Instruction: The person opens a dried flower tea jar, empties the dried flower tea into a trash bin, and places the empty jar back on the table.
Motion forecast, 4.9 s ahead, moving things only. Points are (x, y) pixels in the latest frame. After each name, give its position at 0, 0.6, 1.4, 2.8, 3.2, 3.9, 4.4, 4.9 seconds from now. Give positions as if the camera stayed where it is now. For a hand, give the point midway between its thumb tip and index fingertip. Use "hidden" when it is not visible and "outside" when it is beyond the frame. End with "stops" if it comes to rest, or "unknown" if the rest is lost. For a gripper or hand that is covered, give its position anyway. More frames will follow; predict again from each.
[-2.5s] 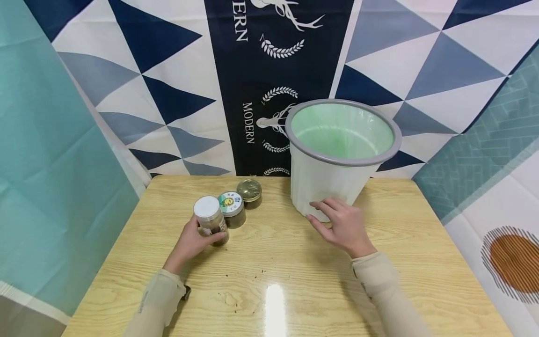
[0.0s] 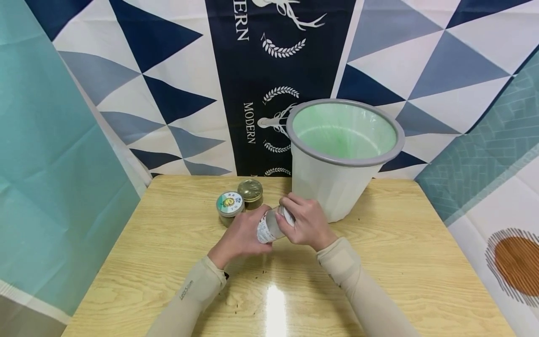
white round jar lid: (287, 216) (286, 221) (287, 217) (291, 221) (292, 225) (295, 223) (293, 223) (298, 223)
left hand: (281, 231) (283, 237) stops
right hand: (288, 212) (285, 216) (284, 212) (292, 215) (290, 224) (291, 222) (290, 218) (293, 225)

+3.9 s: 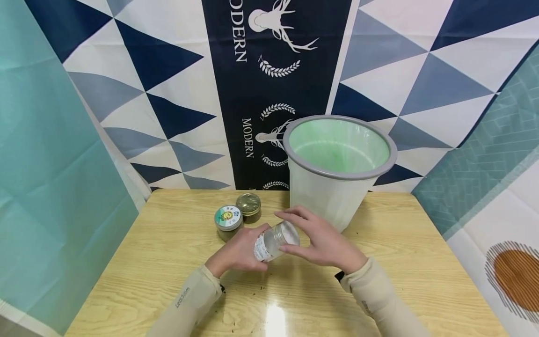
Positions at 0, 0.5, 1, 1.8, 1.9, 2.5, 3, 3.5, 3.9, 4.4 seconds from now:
tall clear jar with white label: (269, 244) (268, 244) (268, 244) (266, 238) (266, 238) (265, 237) (265, 235) (264, 235) (263, 233) (256, 201)
white round jar lid: (291, 234) (289, 234) (294, 233) (314, 236) (314, 240) (310, 250) (311, 258) (311, 261) (311, 261) (318, 253)
left hand: (279, 254) (278, 253) (279, 253) (276, 247) (276, 247) (276, 245) (275, 244) (274, 243) (274, 241) (267, 208)
right hand: (287, 232) (286, 229) (289, 236) (314, 239) (315, 240) (311, 250) (315, 260) (315, 265) (314, 263) (316, 223)

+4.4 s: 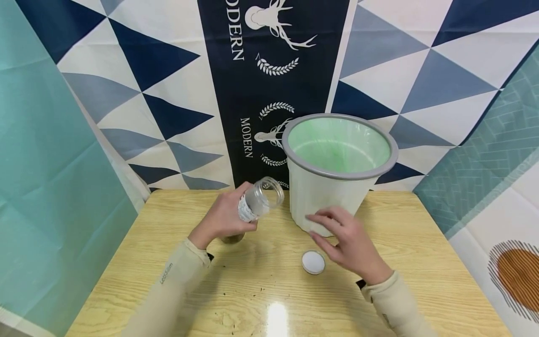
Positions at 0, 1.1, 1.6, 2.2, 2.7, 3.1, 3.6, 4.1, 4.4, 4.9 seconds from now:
tall clear jar with white label: (255, 202) (260, 126) (267, 114) (264, 107) (261, 103) (261, 101) (262, 101) stops
white trash bin with gray rim: (334, 174) (334, 175) (328, 175) (320, 176) stops
left hand: (266, 209) (267, 133) (273, 120) (270, 107) (270, 96) (273, 89) (275, 90) (279, 88) stops
right hand: (316, 225) (344, 175) stops

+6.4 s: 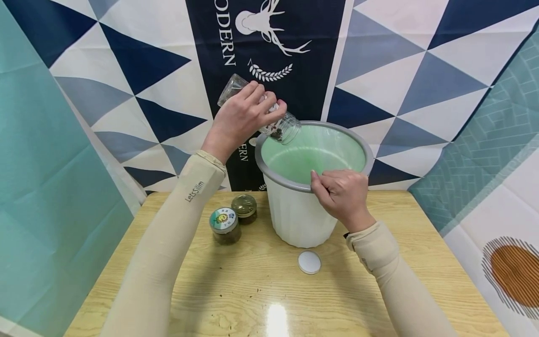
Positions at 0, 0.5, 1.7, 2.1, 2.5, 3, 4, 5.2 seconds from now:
tall clear jar with white label: (259, 110) (264, 107) (273, 109) (273, 109) (269, 114) (261, 142) (256, 188) (238, 231)
left hand: (279, 99) (283, 102) (295, 106) (295, 105) (287, 108) (266, 135) (262, 186) (254, 233)
right hand: (331, 186) (331, 186) (330, 186) (330, 186) (332, 184) (321, 169) (275, 184) (245, 226)

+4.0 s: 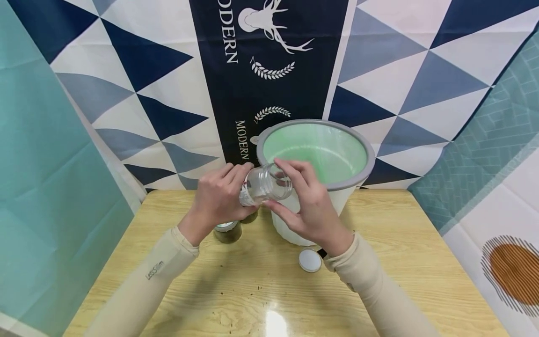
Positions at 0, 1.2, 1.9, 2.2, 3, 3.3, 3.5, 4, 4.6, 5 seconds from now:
tall clear jar with white label: (259, 185) (240, 230) (223, 242) (215, 245) (202, 237) (195, 231) (193, 230) (190, 223) (187, 218) (187, 218)
left hand: (264, 184) (255, 232) (240, 242) (234, 245) (220, 236) (214, 231) (212, 228) (203, 223) (195, 216) (227, 227)
right hand: (277, 182) (247, 224) (229, 234) (218, 234) (205, 223) (199, 218) (198, 215) (203, 216) (212, 215) (221, 204)

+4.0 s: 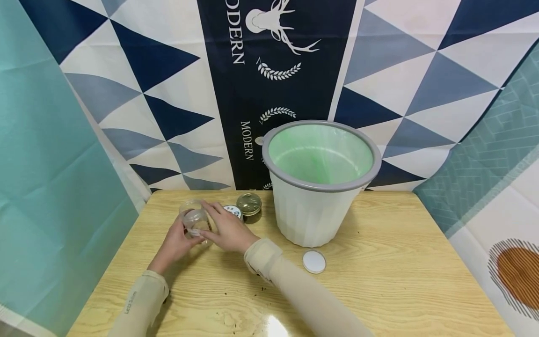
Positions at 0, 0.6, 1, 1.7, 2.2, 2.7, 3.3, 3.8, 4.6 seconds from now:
short tea jar with colorful lid: (233, 215) (233, 215) (233, 215) (232, 221) (233, 220) (230, 210) (246, 211) (248, 214) (252, 220)
left hand: (208, 222) (200, 216) (232, 227) (236, 217) (239, 219) (240, 212) (255, 217) (259, 220) (267, 226)
right hand: (209, 216) (217, 215) (226, 204) (235, 204) (237, 207) (241, 201) (241, 207) (245, 208) (252, 215)

